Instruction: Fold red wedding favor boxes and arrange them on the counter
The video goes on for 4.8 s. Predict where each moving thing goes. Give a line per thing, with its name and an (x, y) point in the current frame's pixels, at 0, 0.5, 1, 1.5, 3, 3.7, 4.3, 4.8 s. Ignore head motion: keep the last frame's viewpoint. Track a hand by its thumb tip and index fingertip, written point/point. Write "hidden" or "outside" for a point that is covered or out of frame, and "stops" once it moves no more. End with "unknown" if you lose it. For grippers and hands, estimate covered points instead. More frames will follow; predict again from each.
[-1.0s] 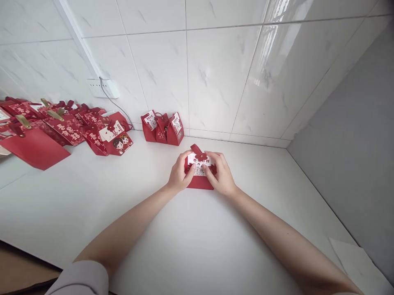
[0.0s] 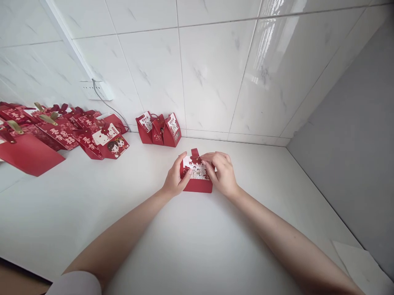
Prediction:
red favor box with white printed flap and window: (197, 174) (198, 174) (190, 168) (194, 161) (197, 179) (198, 176) (195, 154) (198, 156)
left hand: (190, 171)/(185, 153) (190, 172)/(185, 153) (187, 173)/(192, 163) (178, 159)/(188, 158) (196, 165)/(194, 169) (194, 165)/(191, 158) (177, 162)/(179, 151) (186, 168)/(176, 151)
right hand: (206, 161)/(200, 160) (207, 162)/(202, 163) (199, 176)/(196, 171) (202, 168)/(198, 162) (200, 165)/(203, 166) (203, 162)/(201, 163) (206, 164)/(204, 160) (205, 174)/(201, 165)

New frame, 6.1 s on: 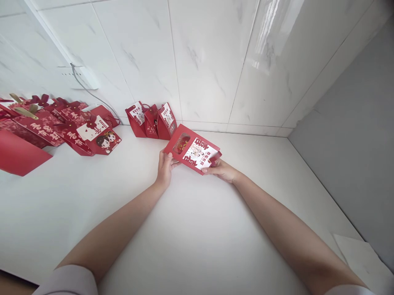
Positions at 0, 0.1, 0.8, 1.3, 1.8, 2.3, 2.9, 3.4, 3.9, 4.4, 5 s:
left hand: (171, 153)/(172, 150) (170, 153)/(172, 151) (170, 156)/(174, 149) (181, 159)/(180, 148) (183, 159)/(184, 158) (175, 153)/(182, 159) (177, 155)/(185, 157) (181, 157)/(188, 157) (188, 162)/(188, 157) (188, 162)/(189, 158) (187, 164)/(187, 155)
right hand: (204, 172)/(196, 161) (203, 171)/(196, 165) (207, 160)/(198, 160) (208, 155)/(210, 143) (205, 164)/(202, 160) (202, 177)/(200, 150) (202, 171)/(199, 152) (204, 161)/(198, 159) (204, 161)/(198, 159) (202, 166)/(198, 159) (203, 166)/(199, 155)

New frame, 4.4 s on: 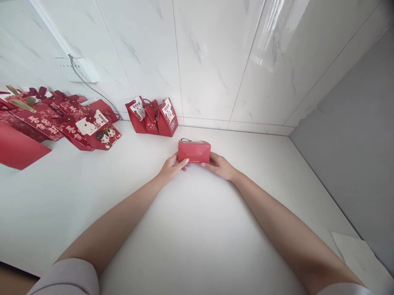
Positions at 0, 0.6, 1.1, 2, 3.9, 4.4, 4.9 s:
red favor box with white printed flap and window: (194, 152) (194, 147) (199, 144) (195, 146) (183, 151) (187, 154) (193, 159)
left hand: (189, 159)/(189, 155) (187, 160)/(187, 151) (185, 160)/(191, 147) (182, 156)/(188, 150) (173, 155)/(182, 147) (179, 158)/(179, 150) (187, 169)/(188, 152)

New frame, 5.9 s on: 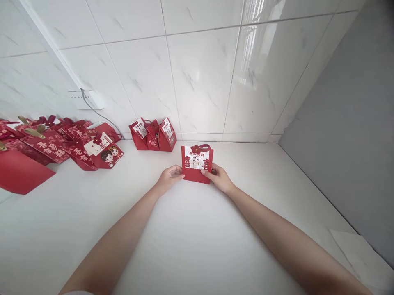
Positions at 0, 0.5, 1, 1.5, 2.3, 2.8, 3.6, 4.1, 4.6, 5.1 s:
red favor box with white printed flap and window: (197, 164) (197, 164) (190, 163) (193, 163) (195, 157) (187, 163) (192, 157) (195, 159) stops
left hand: (185, 175)/(185, 173) (185, 175)/(183, 175) (182, 168)/(184, 164) (168, 162)/(180, 164) (182, 169)/(186, 169) (187, 172)/(192, 160) (184, 171)/(188, 166) (184, 177)/(186, 177) (184, 180)/(185, 182) (195, 183)/(183, 158)
right hand: (203, 171)/(204, 169) (203, 172)/(203, 166) (201, 176)/(200, 172) (203, 173)/(201, 166) (205, 172)/(202, 162) (201, 180)/(190, 177) (202, 177)/(195, 173) (201, 178)/(204, 181) (197, 184)/(202, 185) (212, 161)/(214, 154)

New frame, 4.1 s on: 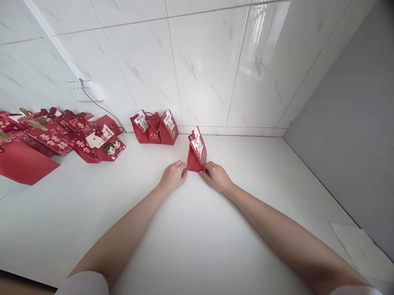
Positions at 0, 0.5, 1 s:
left hand: (186, 170)/(187, 170) (186, 172)/(186, 174) (197, 175)/(185, 150)
right hand: (202, 171)/(206, 174) (199, 177)/(204, 178) (214, 154)/(216, 147)

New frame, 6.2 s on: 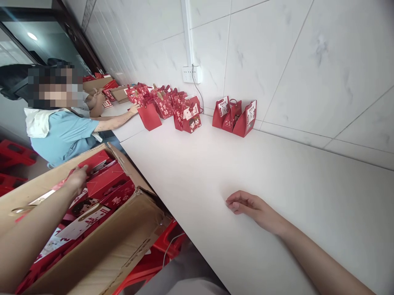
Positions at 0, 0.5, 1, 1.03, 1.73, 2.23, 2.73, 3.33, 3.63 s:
red favor box with white printed flap and window: (246, 120) (246, 120) (246, 120) (246, 120) (247, 113) (263, 148) (268, 154) (285, 147) (258, 129)
right hand: (235, 203)/(229, 204) (234, 203)/(229, 204) (236, 201)/(230, 202) (236, 201)/(230, 201) (234, 195)/(229, 195) (290, 159)/(314, 146) (278, 162)/(279, 150) (275, 160)/(270, 151) (285, 158)/(273, 152)

